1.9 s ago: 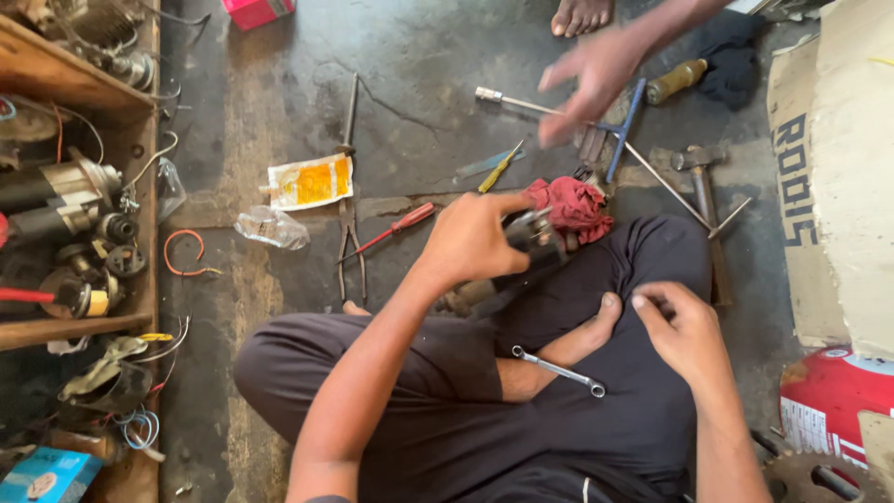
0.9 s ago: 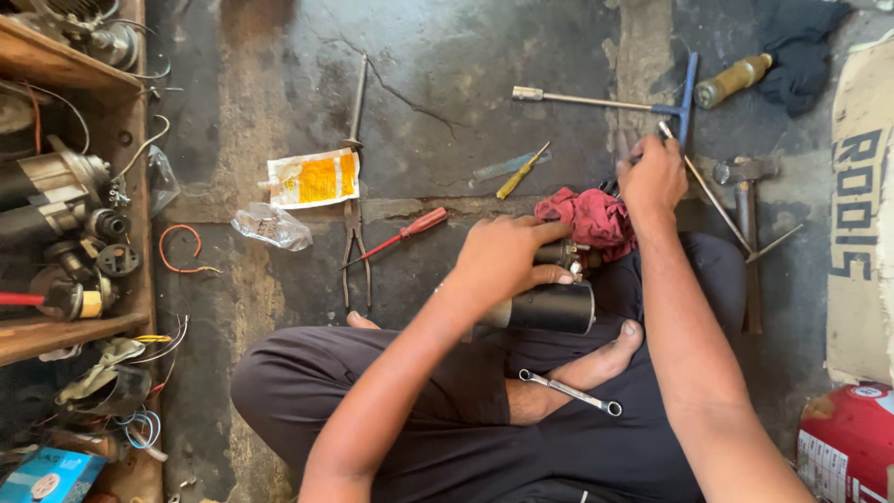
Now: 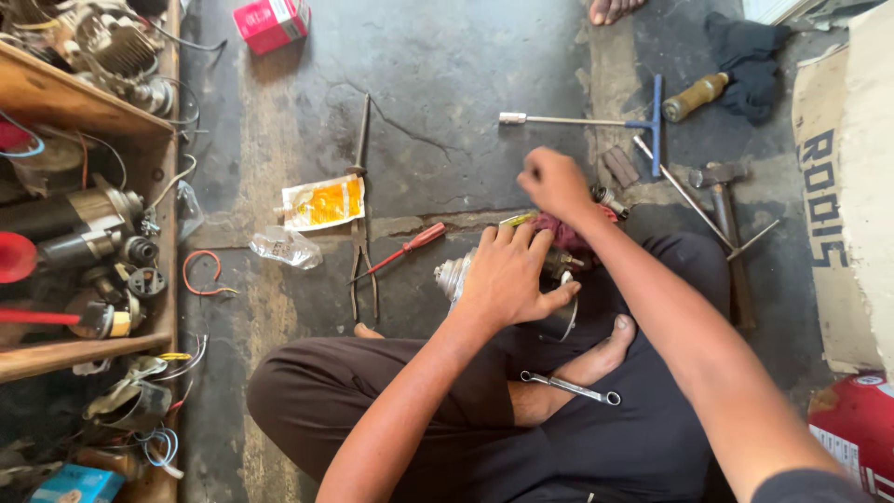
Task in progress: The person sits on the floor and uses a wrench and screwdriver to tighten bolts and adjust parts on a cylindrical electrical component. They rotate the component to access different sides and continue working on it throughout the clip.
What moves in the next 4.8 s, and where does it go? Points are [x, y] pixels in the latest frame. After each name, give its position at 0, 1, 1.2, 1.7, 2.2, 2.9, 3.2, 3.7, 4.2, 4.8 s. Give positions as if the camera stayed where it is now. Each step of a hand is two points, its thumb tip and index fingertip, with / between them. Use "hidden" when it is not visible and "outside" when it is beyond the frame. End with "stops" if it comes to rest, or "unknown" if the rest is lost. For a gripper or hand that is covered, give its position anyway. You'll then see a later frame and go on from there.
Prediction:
short blue hacksaw blade: [509, 202] [568, 248] [570, 252] [566, 253] [562, 238] [562, 239] [560, 238] [570, 262] [563, 245] [567, 250]
left hand: [577, 287]/[547, 231] [550, 243]/[535, 243] stops
right hand: [523, 176]/[532, 168] [578, 264]/[579, 240] [578, 261]/[578, 234] [578, 264]/[579, 239] [574, 259]/[574, 234] [571, 262]/[571, 236] [572, 265]/[571, 240] stops

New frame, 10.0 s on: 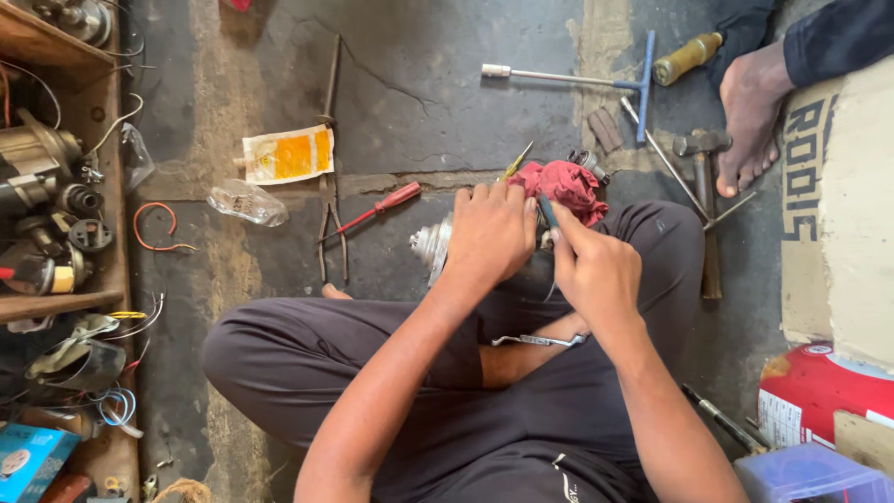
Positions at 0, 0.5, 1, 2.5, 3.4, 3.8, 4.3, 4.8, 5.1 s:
black and silver starter motor: [487, 251] [489, 251] [480, 256] [482, 239] [546, 205] [533, 207] [521, 200] stops
short blue hacksaw blade: [548, 212] [555, 225] [551, 217] [557, 255] [533, 277] [520, 272] [514, 253] [515, 270] [518, 273]
left hand: [534, 207]/[516, 207] [536, 206]/[521, 206] [526, 242]/[524, 223] [498, 261]/[442, 214] [537, 228]/[534, 164] [494, 177]/[494, 179] [478, 189]/[478, 186] stops
right hand: [559, 238]/[554, 209] [562, 241]/[559, 212] [552, 235]/[554, 230] [524, 273]/[537, 257] [541, 303]/[546, 286] [526, 293]/[524, 264] [518, 285]/[522, 256] stops

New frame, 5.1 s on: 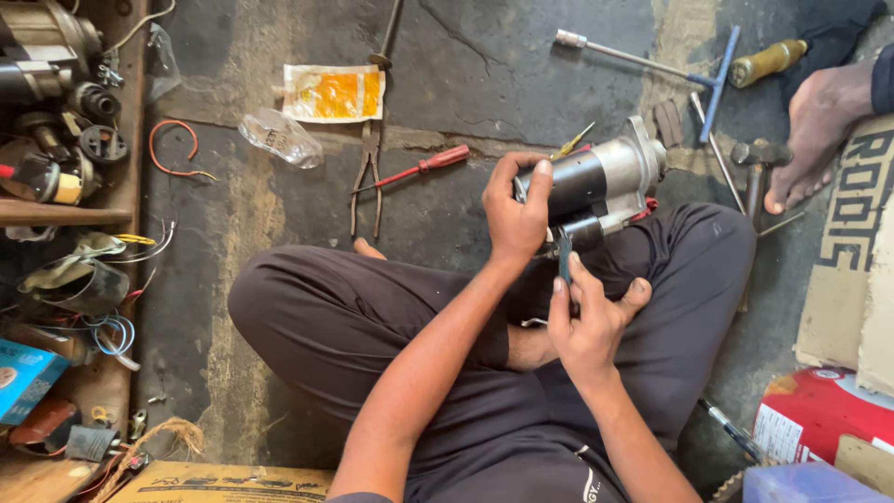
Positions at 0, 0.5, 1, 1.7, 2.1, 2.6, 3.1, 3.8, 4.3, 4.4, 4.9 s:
short blue hacksaw blade: [564, 257] [566, 235] [565, 256] [565, 252] [559, 238] [566, 251] [565, 239] [567, 234] [567, 255] [568, 257] [570, 237]

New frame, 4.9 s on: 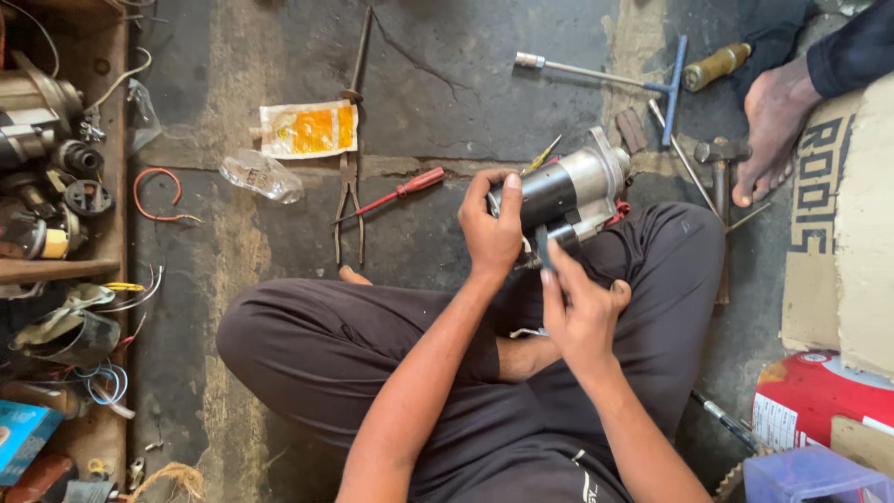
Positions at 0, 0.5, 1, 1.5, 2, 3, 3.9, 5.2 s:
short blue hacksaw blade: [543, 247] [541, 266] [539, 250] [543, 264] [538, 247] [544, 249] [541, 257] [545, 265]

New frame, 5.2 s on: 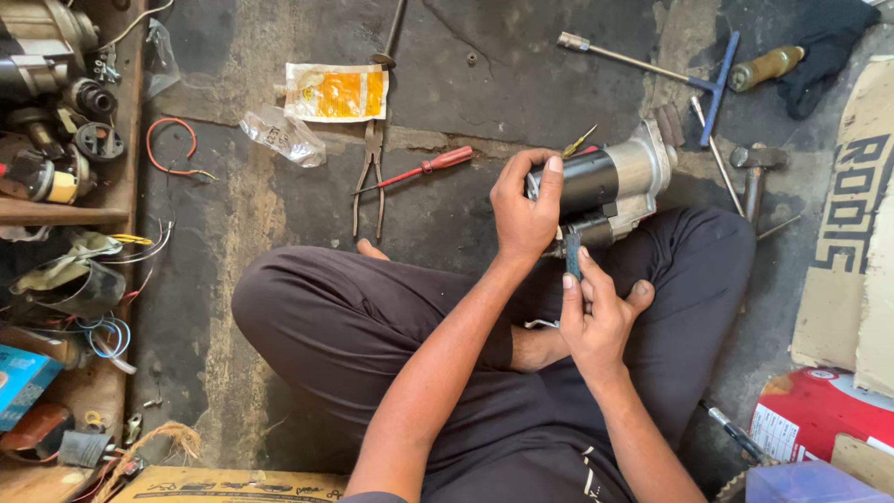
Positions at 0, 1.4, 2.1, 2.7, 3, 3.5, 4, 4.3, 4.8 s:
short blue hacksaw blade: [573, 256] [573, 242] [573, 228] [573, 244] [574, 247] [573, 235] [572, 250] [573, 252] [570, 227]

